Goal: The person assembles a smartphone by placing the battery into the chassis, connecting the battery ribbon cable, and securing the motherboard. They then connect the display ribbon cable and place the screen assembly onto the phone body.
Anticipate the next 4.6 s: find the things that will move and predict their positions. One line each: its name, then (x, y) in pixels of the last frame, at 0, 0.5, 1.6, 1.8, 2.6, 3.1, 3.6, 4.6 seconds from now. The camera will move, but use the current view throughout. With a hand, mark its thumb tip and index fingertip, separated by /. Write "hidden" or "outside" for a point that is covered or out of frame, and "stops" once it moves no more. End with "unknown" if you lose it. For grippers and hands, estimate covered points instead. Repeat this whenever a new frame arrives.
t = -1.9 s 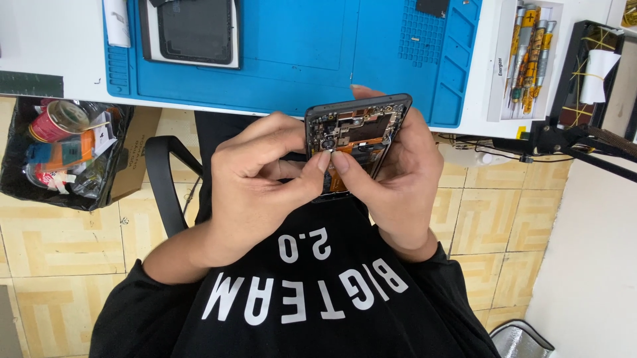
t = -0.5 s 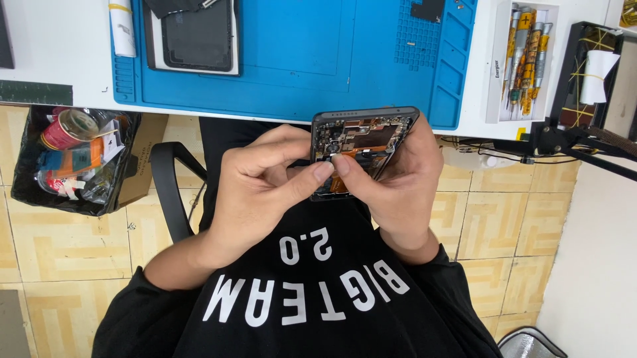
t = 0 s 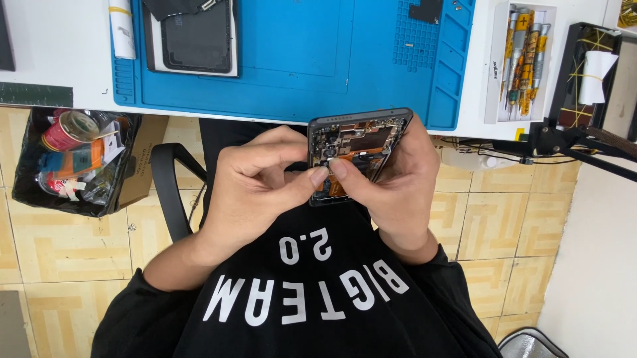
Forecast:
open smartphone with orange ribbon cable: (356, 154) (353, 159) (332, 138) (326, 131) (306, 61) (367, 10) (395, 12) (403, 50)
left hand: (323, 173)/(328, 153) (321, 176)/(323, 162) (315, 139)/(312, 129) (314, 131)/(316, 120) (288, 66)/(293, 57) outside outside (380, 152)/(385, 90)
right hand: (331, 158)/(360, 129) (326, 164)/(353, 138) (341, 127)/(349, 102) (336, 113)/(344, 89) (281, 123)/(338, 28) (380, 54)/outside (444, 28)/(338, 1) (411, 69)/(383, 11)

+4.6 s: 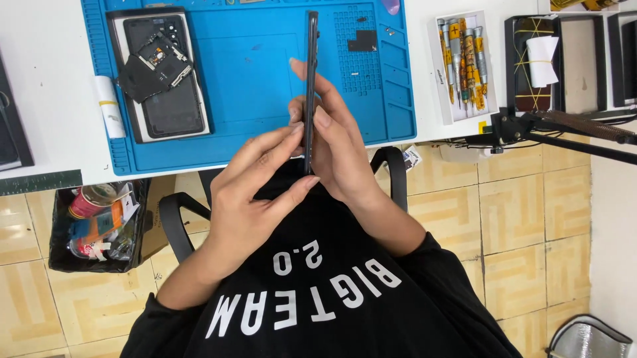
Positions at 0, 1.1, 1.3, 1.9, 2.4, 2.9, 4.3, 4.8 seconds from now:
open smartphone with orange ribbon cable: (311, 94) (313, 102) (313, 103) (304, 104) (295, 108) (309, 102) (258, 131) (260, 132)
left hand: (315, 177)/(299, 130) (296, 180)/(280, 142) (295, 180)/(281, 139) (291, 178)/(278, 135) (291, 176)/(281, 134) (321, 186)/(306, 153) (286, 127)/(255, 78) (289, 129)/(255, 76)
right hand: (317, 109)/(296, 65) (305, 144)/(356, 81) (314, 146)/(361, 84) (337, 148)/(366, 94) (331, 162)/(348, 121) (313, 146)/(298, 87) (293, 165)/(271, 163) (293, 167)/(265, 166)

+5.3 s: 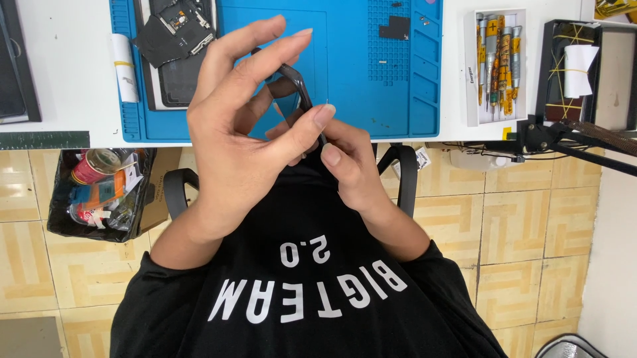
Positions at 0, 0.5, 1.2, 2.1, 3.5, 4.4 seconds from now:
open smartphone with orange ribbon cable: (293, 106) (337, 77) (337, 95) (337, 101) (337, 90) (298, 78)
yellow-wrapped precision screwdriver: hidden hidden hidden hidden (500, 67) (518, 60)
left hand: (325, 102)/(303, 39) (325, 113)/(310, 51) (286, 150)/(284, 97) (303, 164)/(282, 88) (307, 128)/(316, 53) (190, 75)/(81, 23)
right hand: (325, 150)/(292, 148) (338, 107)/(359, 54) (340, 148)/(370, 103) (338, 151)/(367, 111) (500, 100)/(505, 86) (546, 95)/(544, 73)

